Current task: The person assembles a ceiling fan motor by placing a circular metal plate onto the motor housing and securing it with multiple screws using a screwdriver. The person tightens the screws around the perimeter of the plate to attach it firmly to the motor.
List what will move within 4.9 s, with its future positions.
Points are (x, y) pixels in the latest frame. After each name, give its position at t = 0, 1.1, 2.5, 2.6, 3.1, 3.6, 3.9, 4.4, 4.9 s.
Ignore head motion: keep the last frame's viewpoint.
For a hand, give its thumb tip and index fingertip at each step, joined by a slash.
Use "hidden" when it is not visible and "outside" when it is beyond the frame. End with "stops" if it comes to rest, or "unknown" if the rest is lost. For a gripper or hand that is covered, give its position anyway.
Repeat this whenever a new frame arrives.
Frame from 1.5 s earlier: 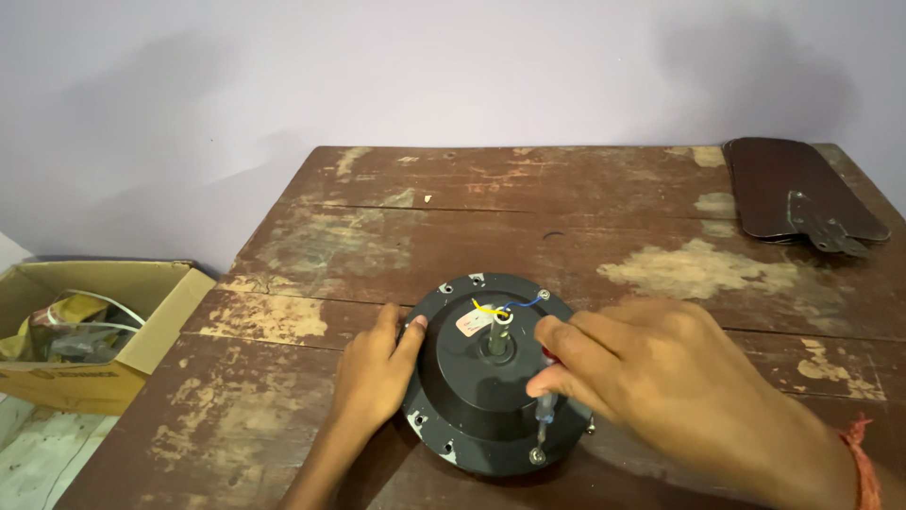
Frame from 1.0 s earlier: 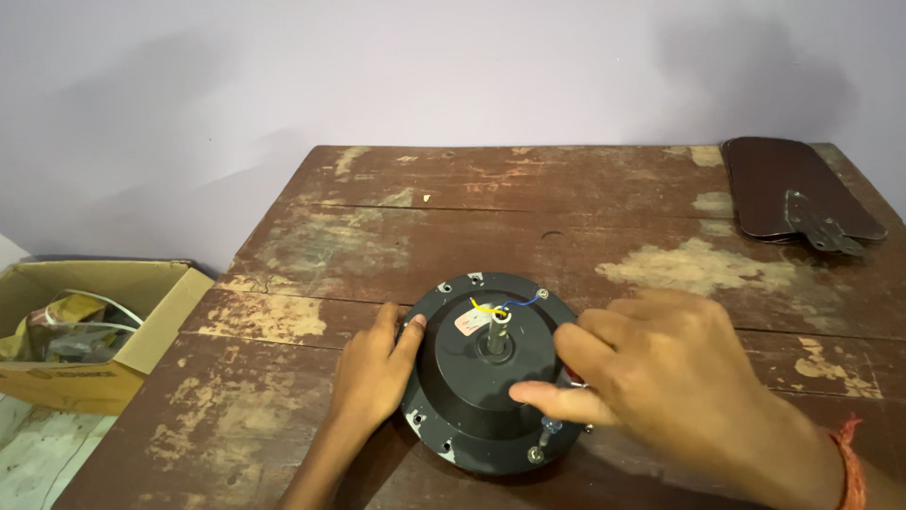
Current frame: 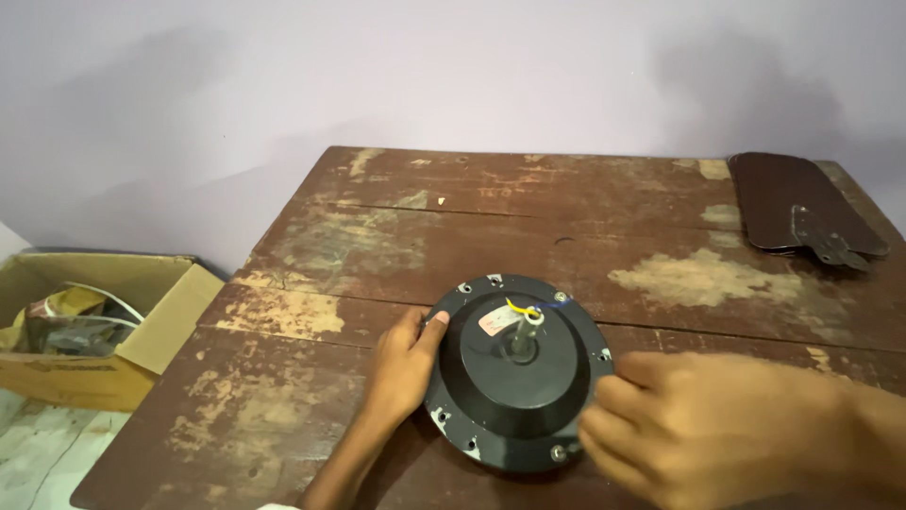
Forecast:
black round ceiling fan motor: (515, 373) (511, 374) (486, 369) (487, 372) stops
clear screwdriver with red cap: hidden (625, 457) (641, 375) (646, 386) (659, 368) (656, 367) (661, 361) (659, 364) (672, 349)
left hand: (441, 314)/(440, 319) (432, 319)/(439, 328) (422, 293)/(415, 305) (423, 298)/(421, 312) (424, 306)/(408, 337) (421, 309)/(408, 333) (413, 310)/(406, 336) (404, 325)/(397, 360) (405, 324)/(391, 362)
right hand: (637, 481)/(610, 418) (639, 475)/(656, 457) (645, 390)/(632, 375) (652, 401)/(642, 387) (656, 386)/(659, 369) (658, 382)/(658, 351) (666, 377)/(660, 343) (664, 379)/(664, 344) (634, 413)/(618, 385)

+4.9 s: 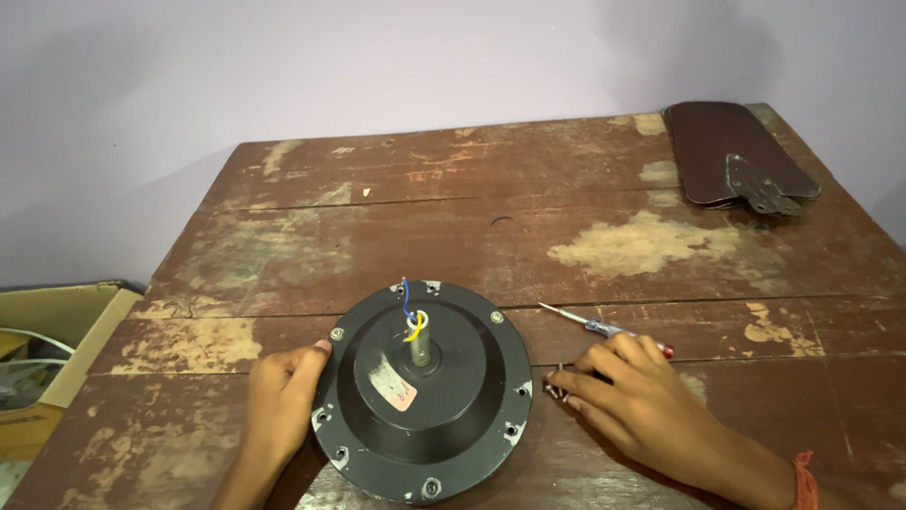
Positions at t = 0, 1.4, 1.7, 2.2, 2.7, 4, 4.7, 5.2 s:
black round ceiling fan motor: (420, 391) (445, 391) (448, 392) (443, 394) (445, 390) stops
small metal screw: hidden (576, 377) (579, 377) (541, 443) (525, 445) (514, 469) (504, 471) (507, 467)
left hand: (321, 346)/(311, 390) (331, 359)/(330, 392) (336, 379)/(336, 403) (340, 413)/(332, 452) (338, 413)/(334, 444) (366, 413)/(367, 375) (363, 413)/(362, 375) (366, 414)/(364, 385)
right hand: (572, 409)/(554, 381) (587, 395)/(582, 370) (583, 388)/(585, 369) (552, 460)/(547, 447) (544, 449)/(537, 446) (530, 481)/(534, 472) (518, 481)/(515, 465) (498, 497)/(513, 462)

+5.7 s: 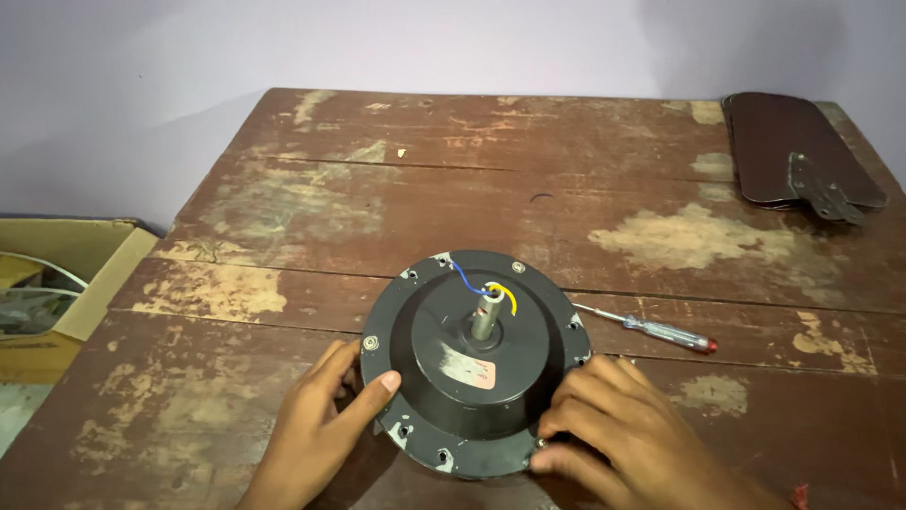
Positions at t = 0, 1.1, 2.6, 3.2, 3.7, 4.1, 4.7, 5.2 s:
clear screwdriver with red cap: (647, 327) (647, 327) (640, 330) (645, 329) (650, 328) (650, 328) (668, 393) (613, 401)
left hand: (394, 379)/(387, 354) (383, 379)/(384, 361) (383, 324)/(387, 293) (385, 321)/(381, 278) (374, 327)/(373, 291) (380, 336)/(378, 299) (379, 340)/(392, 312) (381, 340)/(395, 314)
right hand: (542, 460)/(549, 438) (564, 395)/(560, 335) (620, 337)/(635, 289) (540, 274)/(509, 258) (537, 277)/(516, 262) (672, 354)/(697, 321) (723, 399)/(712, 358) (659, 417)/(637, 372)

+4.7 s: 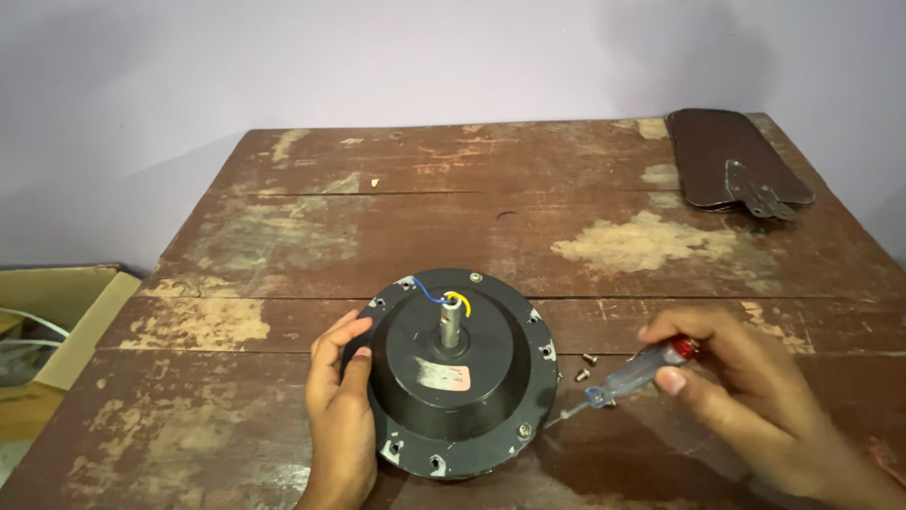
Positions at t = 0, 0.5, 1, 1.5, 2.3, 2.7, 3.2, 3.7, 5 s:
clear screwdriver with red cap: (627, 380) (575, 388) (587, 385) (585, 384) (556, 372) (548, 380) (573, 399) (557, 379) (551, 396)
right hand: (673, 379)/(662, 344) (613, 396)/(593, 359) (625, 386)/(607, 350) (623, 384)/(598, 345) (592, 349)/(542, 297) (587, 351)/(548, 327) (561, 381)/(602, 374) (571, 361)/(537, 302) (520, 366)/(559, 367)

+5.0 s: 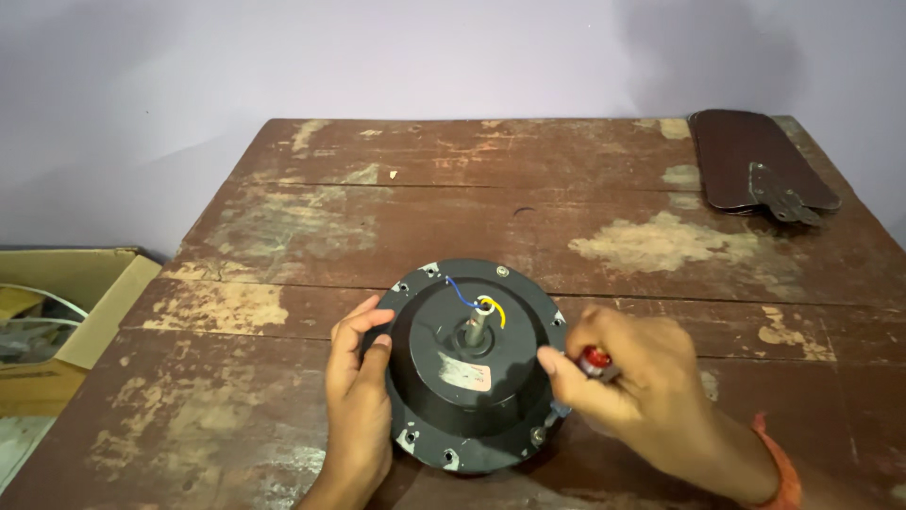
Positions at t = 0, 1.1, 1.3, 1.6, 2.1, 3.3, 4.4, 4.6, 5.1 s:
clear screwdriver with red cap: (571, 392) (574, 381) (571, 377) (583, 390) (551, 460) (573, 471) (559, 462) (556, 460) (586, 446)
small metal screw: (538, 435) (539, 432) (539, 430) (536, 432) (510, 459) (518, 461) stops
left hand: (383, 339)/(393, 316) (382, 345)/(394, 321) (382, 343)/(394, 321) (379, 339)/(383, 313) (389, 327)/(391, 301) (382, 363)/(365, 317) (373, 361)/(358, 325) stops
right hand: (541, 361)/(580, 364) (625, 420)/(543, 398) (602, 382)/(545, 317) (636, 391)/(608, 357) (630, 488)/(574, 436) (580, 481)/(595, 472) (615, 501)/(614, 478) (606, 493)/(594, 454) (606, 474)/(597, 441)

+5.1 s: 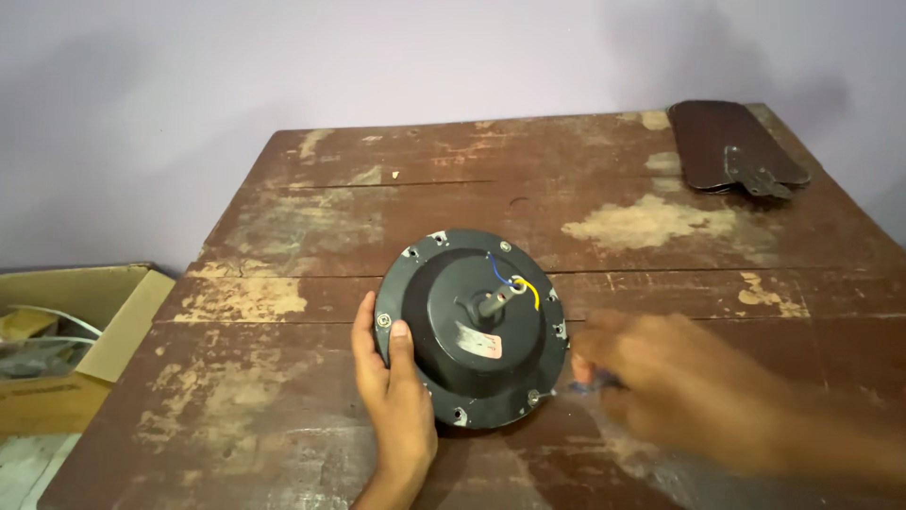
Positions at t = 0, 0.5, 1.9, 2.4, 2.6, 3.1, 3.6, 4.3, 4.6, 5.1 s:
clear screwdriver with red cap: (590, 385) hidden (582, 391) (578, 391) stops
left hand: (397, 329)/(376, 298) (398, 329)/(376, 299) (402, 343)/(369, 309) (404, 345)/(366, 309) (406, 346)/(367, 311) (408, 352)/(366, 316) (413, 351)/(374, 313) (423, 355)/(379, 311) (418, 355)/(377, 313) (426, 354)/(382, 312)
right hand: (609, 407)/(600, 380) (617, 402)/(566, 362) (582, 392)/(607, 400) (616, 410)/(603, 375) (618, 404)/(619, 374) (586, 395)/(612, 399) (627, 414)/(605, 388) (582, 408)/(597, 389) (627, 425)/(600, 394) (599, 412)/(600, 397)

